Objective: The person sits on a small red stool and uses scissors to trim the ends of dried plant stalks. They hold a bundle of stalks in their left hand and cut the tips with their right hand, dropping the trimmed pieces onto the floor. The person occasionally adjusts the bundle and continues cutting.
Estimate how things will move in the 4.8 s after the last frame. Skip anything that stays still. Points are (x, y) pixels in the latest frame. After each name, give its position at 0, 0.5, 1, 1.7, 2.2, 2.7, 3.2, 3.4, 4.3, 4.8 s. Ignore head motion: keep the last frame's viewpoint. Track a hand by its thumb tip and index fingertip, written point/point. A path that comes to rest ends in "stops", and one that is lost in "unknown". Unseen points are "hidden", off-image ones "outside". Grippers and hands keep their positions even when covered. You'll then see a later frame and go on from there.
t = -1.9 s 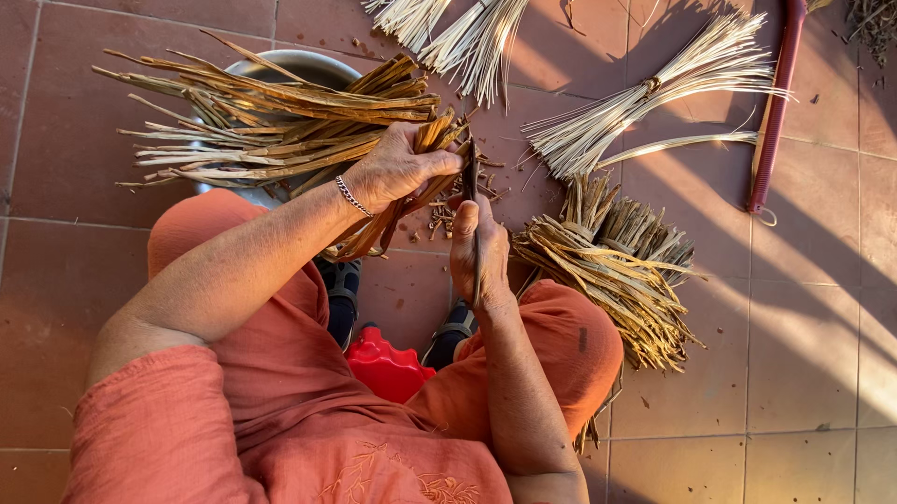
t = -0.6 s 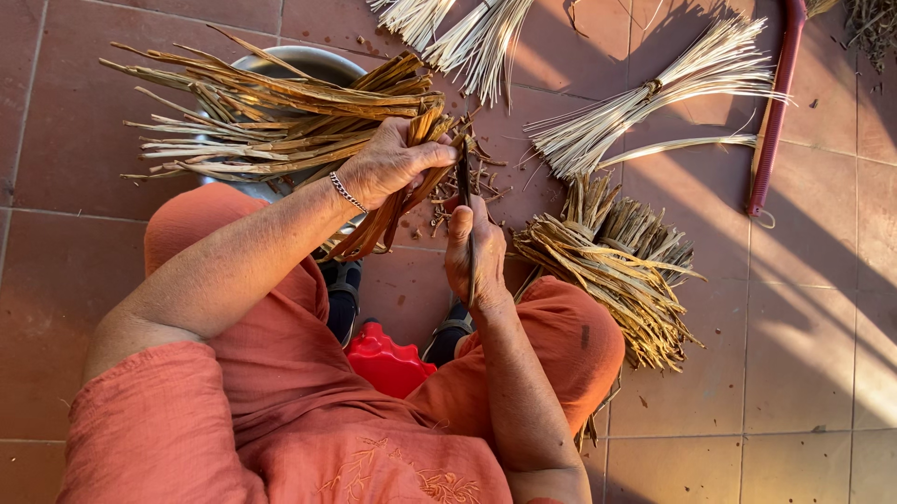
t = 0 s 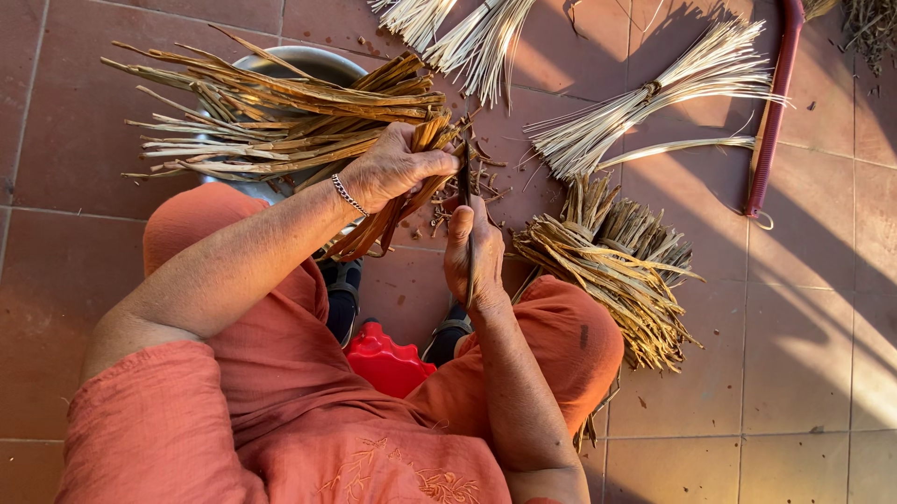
black metal scissors: (468, 196) (477, 201) (528, 197) (532, 190) (492, 191) (466, 184) (466, 192) (464, 195) (555, 196) (568, 194)
bunch of dried brown stalks: (409, 182) (414, 197) (230, 54) (343, 117) (353, 97) (402, 153) (398, 158) (396, 156) (360, 138) (374, 179)
left hand: (453, 164)/(450, 166) (458, 181)/(456, 180) (365, 36)/(342, 29) (410, 108)/(410, 99) (424, 90)/(415, 66) (445, 138)/(449, 134) (448, 138)/(448, 136) (449, 138)/(446, 135) (442, 141)/(432, 128) (453, 171)/(449, 157)
right hand: (463, 209)/(452, 202) (492, 201)/(459, 200) (560, 186)/(506, 177) (548, 179)/(510, 177) (495, 177)/(470, 180) (465, 180)/(453, 171) (453, 186)/(458, 181) (451, 187)/(462, 179) (577, 183)/(534, 178) (587, 187)/(543, 179)

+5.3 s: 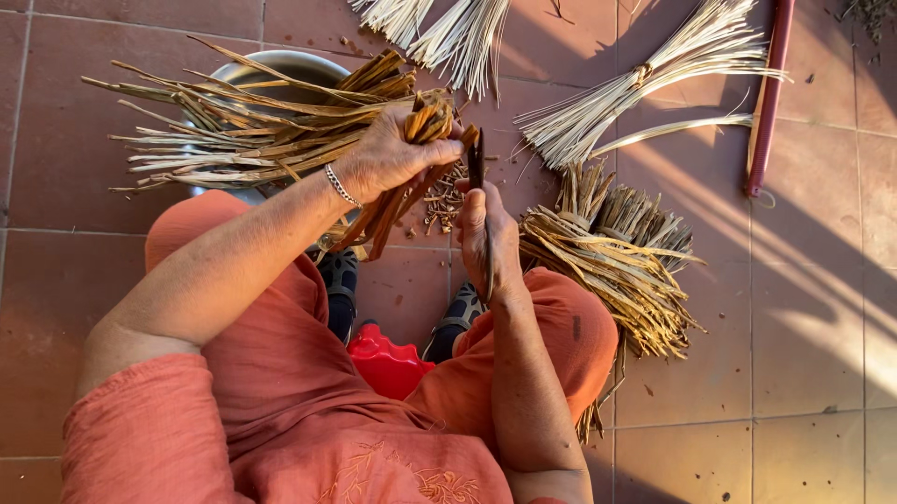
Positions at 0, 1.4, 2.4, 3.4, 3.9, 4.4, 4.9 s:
black metal scissors: (478, 189) (535, 194) (551, 198) (468, 185) (479, 177) (500, 184) (506, 172)
bunch of dried brown stalks: (404, 175) (206, 85) (351, 128) (399, 164) (392, 165) (361, 126) (243, 219)
left hand: (457, 151)/(458, 143) (345, 25)/(329, 31) (423, 102)/(420, 95) (451, 153)/(443, 149) (452, 142)/(447, 139) (361, 133)/(347, 120) (337, 251)/(327, 236)
right hand: (475, 197)/(462, 188) (555, 189)/(510, 179) (567, 194)/(527, 188) (463, 182)/(454, 171) (484, 180)/(458, 181) (510, 171)/(481, 172) (507, 175)/(486, 171)

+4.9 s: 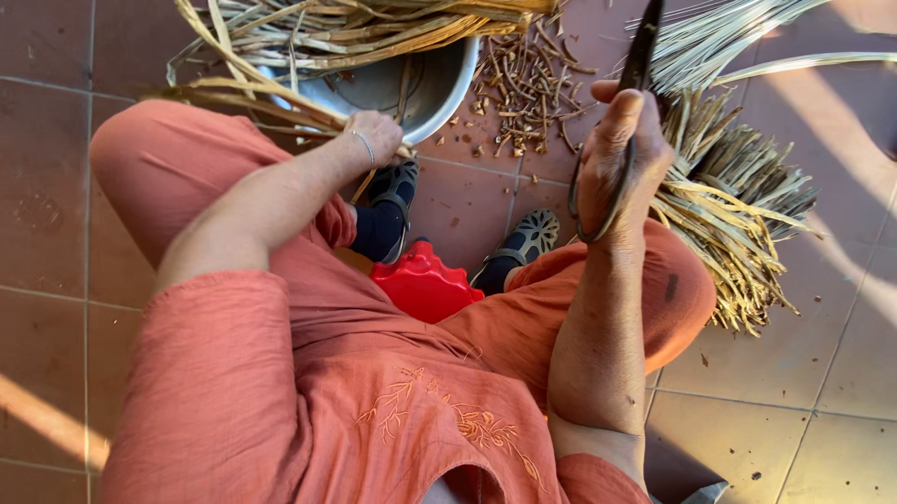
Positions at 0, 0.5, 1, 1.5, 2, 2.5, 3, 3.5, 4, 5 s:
black metal scissors: (626, 98) (575, 119) (569, 127) (511, 176) (521, 198) (551, 142) (548, 142) (548, 138) (547, 139) (504, 208)
bunch of dried brown stalks: (301, 112) (344, 59) (452, 160) (451, 93) (441, 53) (480, 95) (481, 99) (493, 99) (494, 105) hidden
left hand: (393, 165)/(385, 146) (458, 79)/(441, 49) (509, 187)/(514, 174) (506, 18)/(509, 12) (503, 2)/outside (536, 80)/(525, 74) (537, 80)/(532, 78) (542, 79)/(533, 84) (540, 91)/(524, 103) unknown
right hand: (632, 102)/(596, 94) (553, 102)/(546, 121) (530, 129)/(552, 109) (479, 184)/(489, 159) (496, 165)/(502, 155) (541, 131)/(545, 108) (542, 134)/(540, 118) (541, 134)/(532, 131) (544, 140)/(534, 138) (472, 238)/(517, 206)

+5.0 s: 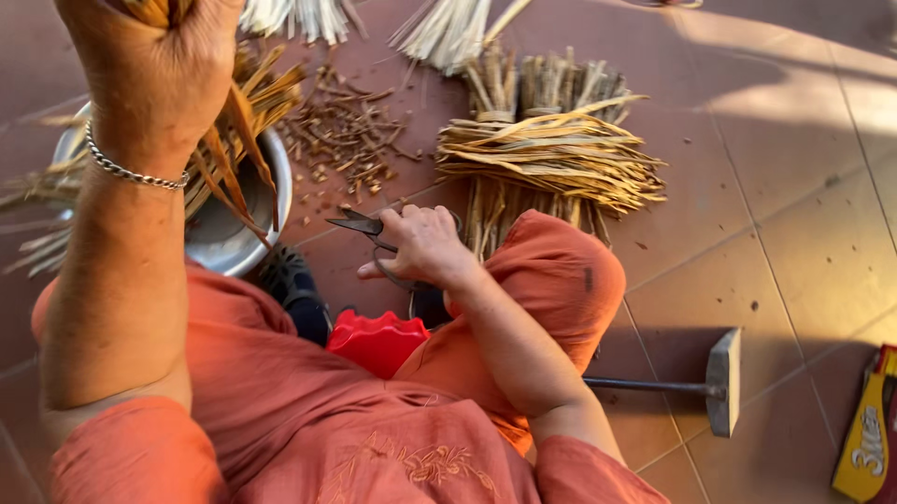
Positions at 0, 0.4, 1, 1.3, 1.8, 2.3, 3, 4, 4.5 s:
black metal scissors: (376, 235) (373, 241) (388, 252) (395, 257) (394, 182) (361, 198) (505, 112) (354, 160) (338, 181)
small bunch of dried brown stalks: hidden hidden hidden hidden hidden hidden (254, 143) (278, 153) (282, 187)
right hand: (366, 278)/(388, 226) (372, 266)/(385, 238) (409, 297)/(395, 281) (396, 276)/(408, 253) (388, 207)/(410, 179) (363, 226)/(363, 178) (557, 57)/(484, 89) (335, 169)/(341, 138) (311, 194)/(330, 139)

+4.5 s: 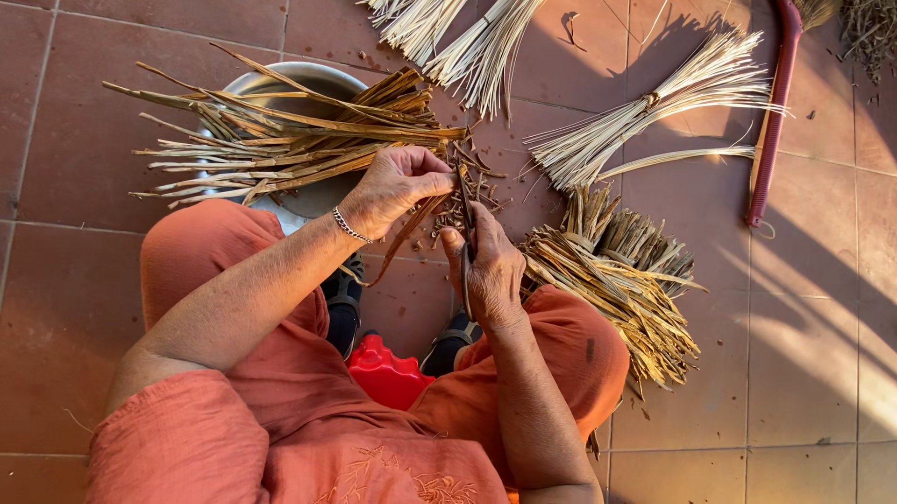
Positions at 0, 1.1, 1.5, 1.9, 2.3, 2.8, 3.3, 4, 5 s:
black metal scissors: (467, 231) (508, 219) (501, 244) (474, 250) (474, 230) (449, 238) (447, 250) (462, 246) (463, 247)
small bunch of dried brown stalks: (418, 213) (409, 222) (389, 169) (376, 136) (379, 130) (424, 173) (424, 195) (396, 217) (371, 151)
left hand: (449, 181)/(449, 178) (447, 188)/(448, 188) (384, 70)/(380, 51) (428, 138)/(427, 130) (440, 131)/(438, 125) (438, 185)/(431, 181) (440, 202)/(433, 207) (426, 184)/(426, 190) (419, 148)/(420, 135)
right hand: (445, 230)/(476, 199) (551, 199)/(490, 206) (531, 225)/(500, 216) (500, 234)/(482, 231) (471, 210)/(468, 213) (438, 228)/(444, 204) (440, 249)/(440, 227) (466, 237)/(449, 227) (478, 228)/(455, 227)

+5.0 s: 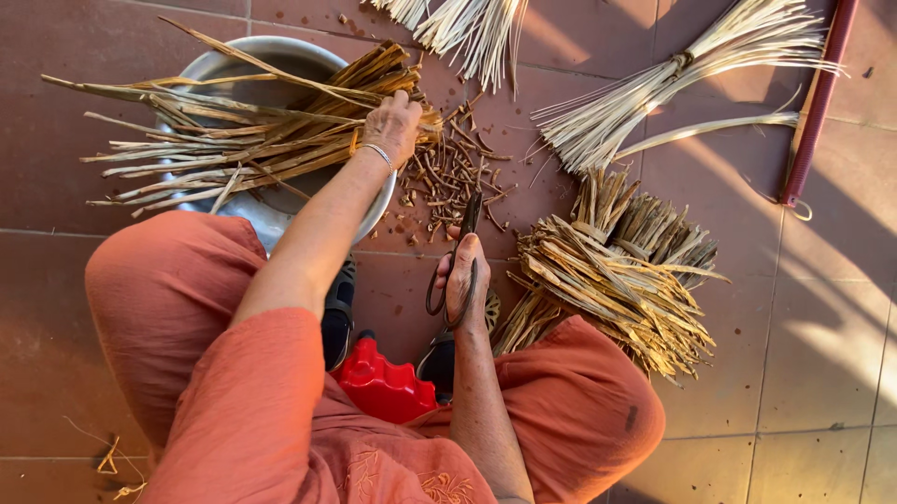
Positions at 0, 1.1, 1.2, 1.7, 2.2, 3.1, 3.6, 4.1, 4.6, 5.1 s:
black metal scissors: (457, 255) (447, 275) (446, 276) (453, 272) (456, 258) (454, 253) (446, 256) (445, 265) stops
small bunch of dried brown stalks: (357, 133) (397, 241) (399, 241) (393, 237) (366, 191) (333, 132) (398, 223) (396, 228) (393, 234) (394, 245)
left hand: (411, 128)/(413, 113) (443, 225)/(438, 221) (442, 226)/(435, 223) (430, 208)/(427, 208) unknown
right hand: (473, 237)/(448, 230) (438, 283)/(445, 243) (438, 285)/(446, 241) (459, 273)/(440, 248) (473, 244)/(446, 227) (461, 239)/(441, 225) (440, 258)/(434, 222) (436, 260)/(441, 223) (435, 265)/(435, 225) (437, 273)/(443, 230)

